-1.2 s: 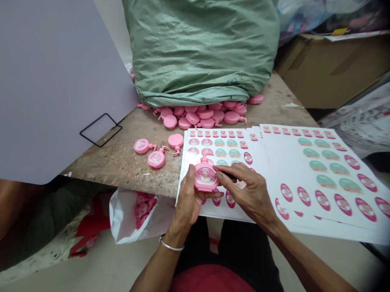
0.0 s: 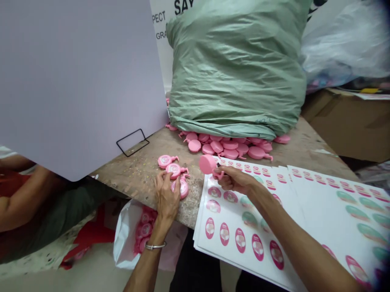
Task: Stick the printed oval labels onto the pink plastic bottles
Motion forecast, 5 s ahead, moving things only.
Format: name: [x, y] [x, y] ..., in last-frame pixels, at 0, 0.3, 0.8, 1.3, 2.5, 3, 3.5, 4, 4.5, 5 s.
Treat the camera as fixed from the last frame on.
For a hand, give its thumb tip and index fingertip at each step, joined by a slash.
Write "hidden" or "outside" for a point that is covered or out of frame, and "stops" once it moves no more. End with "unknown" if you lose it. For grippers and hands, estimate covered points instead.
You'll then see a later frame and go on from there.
pink plastic bottle: [208, 165] [219, 210] [244, 268] [214, 186] [230, 202] [232, 204] [231, 203] [232, 204] [193, 187] [190, 185]
small black blade tool: [218, 165] [233, 206] [260, 225] [225, 203] [259, 204] [260, 208] [259, 207] [263, 189] [242, 156] [244, 168]
left hand: [180, 178]/[176, 172] [225, 226]/[226, 199] [244, 252]/[253, 267] [219, 181]/[218, 179] [217, 179]/[232, 187] [219, 181]/[236, 189] [218, 180]/[237, 189] [246, 209]/[238, 195] [195, 180]/[192, 179] [196, 179]/[196, 175]
right hand: [212, 170]/[219, 180] [234, 217]/[247, 216] [254, 235]/[241, 225] [228, 203]/[227, 205] [246, 200]/[240, 193] [247, 204]/[243, 197] [246, 204]/[242, 197] [246, 198]/[250, 181] [237, 157]/[236, 156] unknown

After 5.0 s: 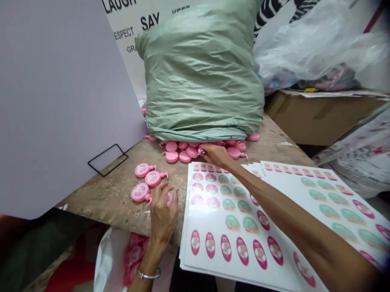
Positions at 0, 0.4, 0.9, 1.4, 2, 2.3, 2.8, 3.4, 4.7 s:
pink plastic bottle: [170, 199] [167, 207] stops
pink plastic bottle: hidden [210, 212] [201, 208] [201, 208] [209, 214] [209, 215] [208, 215] [207, 213] [169, 192]
small black blade tool: [220, 173] [222, 189] [225, 199] [227, 201] [233, 210] [233, 213] [232, 213] [231, 209] [247, 156]
left hand: [175, 191]/[176, 187] [212, 203]/[215, 198] [205, 197]/[206, 198] [204, 197]/[205, 198] [192, 194]/[212, 197] [191, 195]/[211, 196] [192, 194]/[211, 197] [192, 193]/[211, 195] [168, 186]/[165, 181]

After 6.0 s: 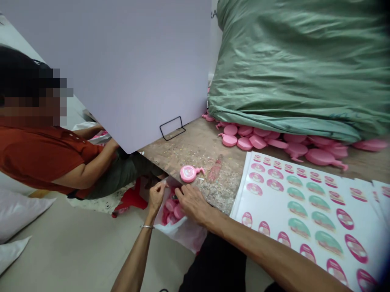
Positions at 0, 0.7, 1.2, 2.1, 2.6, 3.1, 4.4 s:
pink plastic bottle: hidden [338, 152] [309, 164] [254, 187] [256, 188] [256, 187] [276, 194]
small black blade tool: hidden [309, 180] [295, 183] [272, 187] [273, 189] [272, 188] [304, 198]
left hand: [164, 181]/[168, 185] [172, 203]/[174, 195] [250, 169]/[245, 166] [253, 180]/[252, 178] [255, 180]/[255, 179] [256, 180]/[255, 178] [256, 176]/[275, 185]
right hand: [182, 201]/[177, 194] [306, 179]/[299, 176] unknown

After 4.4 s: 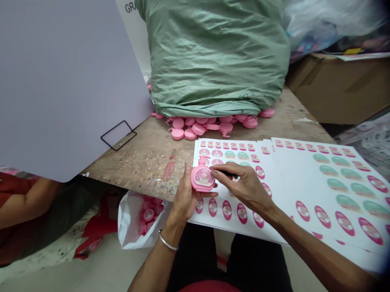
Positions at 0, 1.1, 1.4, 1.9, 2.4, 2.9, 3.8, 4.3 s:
pink plastic bottle: [203, 178] [203, 176] [199, 175] [169, 162] [166, 159] stops
pink plastic bottle: [226, 127] [226, 127] [226, 127] [226, 124] [208, 171] [208, 165] [211, 166] [211, 167]
small black blade tool: [223, 172] [223, 171] [226, 159] [227, 133] [224, 148] [229, 159] [233, 160] [232, 163]
left hand: [191, 165]/[208, 167] [195, 165]/[208, 167] [201, 169]/[202, 168] [169, 156]/[168, 158] [214, 164]/[216, 164] [211, 156]/[211, 158] [200, 152]/[213, 156] [198, 153]/[215, 154]
right hand: [213, 172]/[209, 170] [212, 171]/[209, 169] [207, 169]/[217, 153] [226, 133]/[227, 133] [222, 149]/[221, 156] [229, 159]/[229, 161] [224, 160]/[220, 157] [222, 163]/[218, 160]

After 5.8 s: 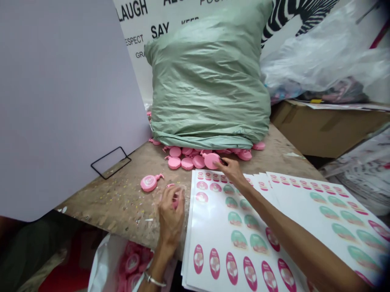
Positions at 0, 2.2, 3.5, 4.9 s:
pink plastic bottle: [212, 161] [195, 209] [207, 226] [209, 227]
small black blade tool: [222, 162] [210, 181] [232, 222] [222, 207]
left hand: [185, 190]/[185, 186] [196, 200]/[195, 197] [193, 206]/[209, 206] [200, 215]/[200, 210]
right hand: [213, 162]/[218, 166] [206, 179]/[214, 187] [218, 223]/[212, 214] [209, 217]/[216, 191]

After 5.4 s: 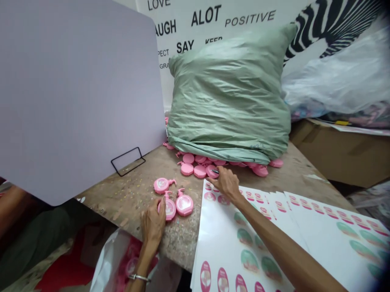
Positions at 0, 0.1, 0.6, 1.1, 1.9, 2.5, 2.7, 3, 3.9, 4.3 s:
pink plastic bottle: [212, 171] [211, 170] [227, 200] [221, 215] [225, 204] [222, 204] [224, 204] [220, 204] [242, 218] [245, 220]
small black blade tool: [217, 172] [213, 170] [240, 230] [244, 200] [237, 198] [236, 198] [237, 196] [235, 200] [266, 220] [266, 222]
left hand: [164, 199]/[165, 201] [164, 200]/[165, 200] [227, 213]/[223, 206] [223, 203]/[218, 199] [224, 194]/[224, 196] [223, 193]/[223, 195] [224, 193]/[223, 195] [221, 193]/[219, 194] [226, 198]/[239, 204] [228, 200]/[240, 206]
right hand: [213, 175]/[218, 170] [210, 175]/[213, 171] [237, 201]/[237, 216] [245, 199]/[244, 202] [235, 198]/[236, 199] [234, 197]/[236, 198] [238, 196]/[238, 197] [230, 197]/[234, 199] [252, 216]/[246, 211] [252, 217]/[247, 211]

